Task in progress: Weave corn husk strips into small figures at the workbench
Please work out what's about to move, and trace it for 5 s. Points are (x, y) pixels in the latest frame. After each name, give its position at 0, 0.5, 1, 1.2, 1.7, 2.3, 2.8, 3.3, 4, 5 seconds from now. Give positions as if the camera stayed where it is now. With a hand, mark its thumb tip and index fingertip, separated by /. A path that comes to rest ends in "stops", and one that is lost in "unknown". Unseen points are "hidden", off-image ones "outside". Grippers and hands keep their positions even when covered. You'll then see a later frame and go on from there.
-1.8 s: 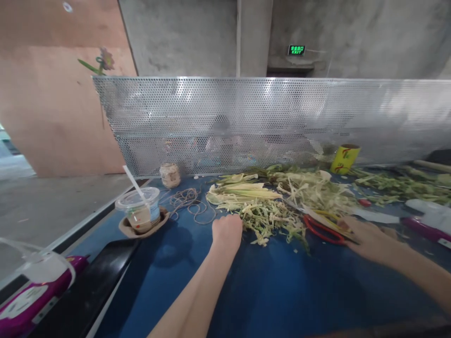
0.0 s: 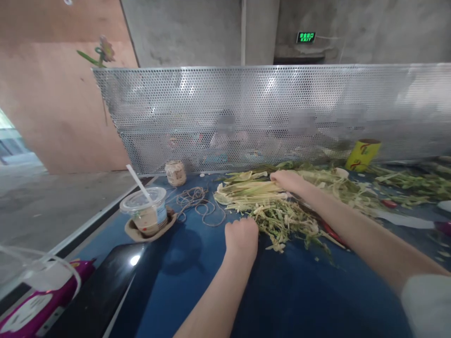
long pale green corn husk: (255, 188) (263, 188) (276, 199) (276, 211) (291, 213) (299, 242) (318, 245) (301, 244) (304, 262) (309, 257)
left hand: (252, 225)/(248, 228) (256, 208)/(255, 195) (257, 212)/(258, 207) (264, 208)/(266, 217) (280, 215)/(279, 202) (274, 204)/(277, 223) (287, 213)/(291, 230) (279, 212)/(273, 203) (272, 209)/(271, 216) (291, 224)/(289, 228)
right hand: (271, 185)/(270, 180) (277, 185)/(273, 186) (280, 193)/(279, 184) (288, 191)/(282, 197) (299, 203)/(301, 211) (324, 199)/(322, 220) (331, 195)/(332, 223) (305, 197)/(317, 222) (291, 209)/(296, 218) (291, 205)/(290, 212)

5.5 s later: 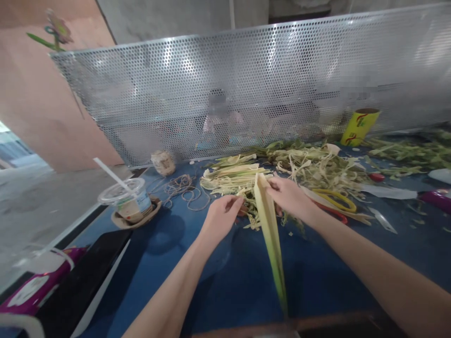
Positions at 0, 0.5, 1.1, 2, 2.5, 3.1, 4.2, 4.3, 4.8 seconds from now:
long pale green corn husk: (269, 228) (251, 236) (254, 246) (258, 245) (259, 245) (267, 245) (271, 239) stops
left hand: (248, 198)/(248, 205) (247, 205)/(246, 216) (249, 198)/(246, 209) (241, 192)/(242, 207) (242, 192)/(246, 199) (244, 196)/(245, 199) (249, 204)/(248, 206) (248, 204)/(249, 205) (246, 199)/(244, 200)
right hand: (267, 192)/(267, 193) (258, 197)/(259, 198) (257, 203)/(255, 203) (256, 197)/(256, 200) (256, 197)/(257, 200) (261, 194)/(262, 199) (266, 192)/(272, 198) (267, 191)/(272, 197) (273, 188)/(279, 193)

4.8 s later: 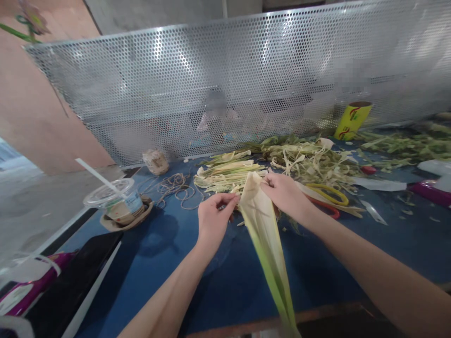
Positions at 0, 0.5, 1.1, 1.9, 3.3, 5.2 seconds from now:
long pale green corn husk: (265, 235) (267, 224) (250, 224) (246, 220) (250, 218) hidden
left hand: (238, 197)/(236, 198) (255, 205)/(245, 209) (242, 211)/(242, 199) (240, 202)/(239, 206) (241, 208)/(240, 213) (266, 151)/(273, 156)

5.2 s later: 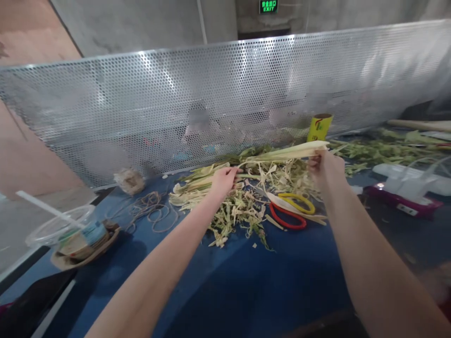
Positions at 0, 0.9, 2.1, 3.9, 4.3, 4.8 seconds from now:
red and yellow handled scissors: (287, 207) (287, 207) (287, 207) (295, 178) (293, 183) (302, 171)
long pale green corn husk: hidden (214, 229) (179, 259) (183, 262) stops
left hand: (236, 168)/(243, 172) (230, 208)/(223, 192) (196, 225)/(200, 218) (201, 227)/(203, 223) (199, 226)/(202, 232) (203, 227)/(199, 236)

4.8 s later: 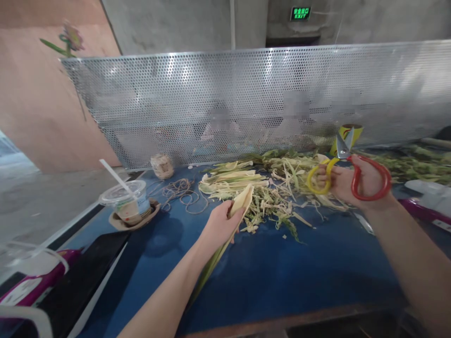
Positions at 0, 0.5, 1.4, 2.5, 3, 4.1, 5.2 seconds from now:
red and yellow handled scissors: (344, 170) (313, 175) (280, 206) (280, 215) (279, 214) hidden (279, 217)
long pale green corn husk: (225, 237) (231, 237) (213, 218) (217, 223) (217, 226) (213, 237) (212, 241)
left hand: (244, 209)/(239, 216) (249, 207)/(252, 210) (221, 195)/(223, 196) (219, 200)/(226, 198) (221, 200)/(228, 196) (225, 194)/(224, 212) (234, 205)/(230, 203)
right hand: (349, 155)/(319, 172) (286, 174)/(291, 179) (266, 211)/(278, 208) (268, 217)/(280, 226) (267, 220)/(281, 231) unknown

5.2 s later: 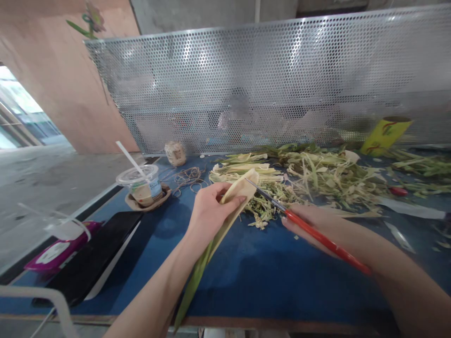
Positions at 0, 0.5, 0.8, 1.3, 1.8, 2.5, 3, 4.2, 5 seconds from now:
long pale green corn husk: (218, 232) (216, 230) (215, 233) (215, 232) (216, 237) (219, 233) (218, 232) (215, 243) (213, 241)
left hand: (243, 198)/(240, 195) (242, 193)/(240, 201) (246, 196)/(245, 201) (244, 193)/(244, 201) (249, 198)/(248, 205) (249, 195)/(247, 202) (252, 199)/(238, 204) (261, 211)/(250, 215) (252, 204)/(245, 207)
right hand: (283, 220)/(298, 231) (282, 219)/(300, 230) (286, 220)/(295, 227) (289, 221)/(303, 231) (292, 225)/(299, 236) (286, 221)/(297, 233) (279, 225)/(296, 233) (278, 229)/(300, 235) (278, 217)/(295, 225)

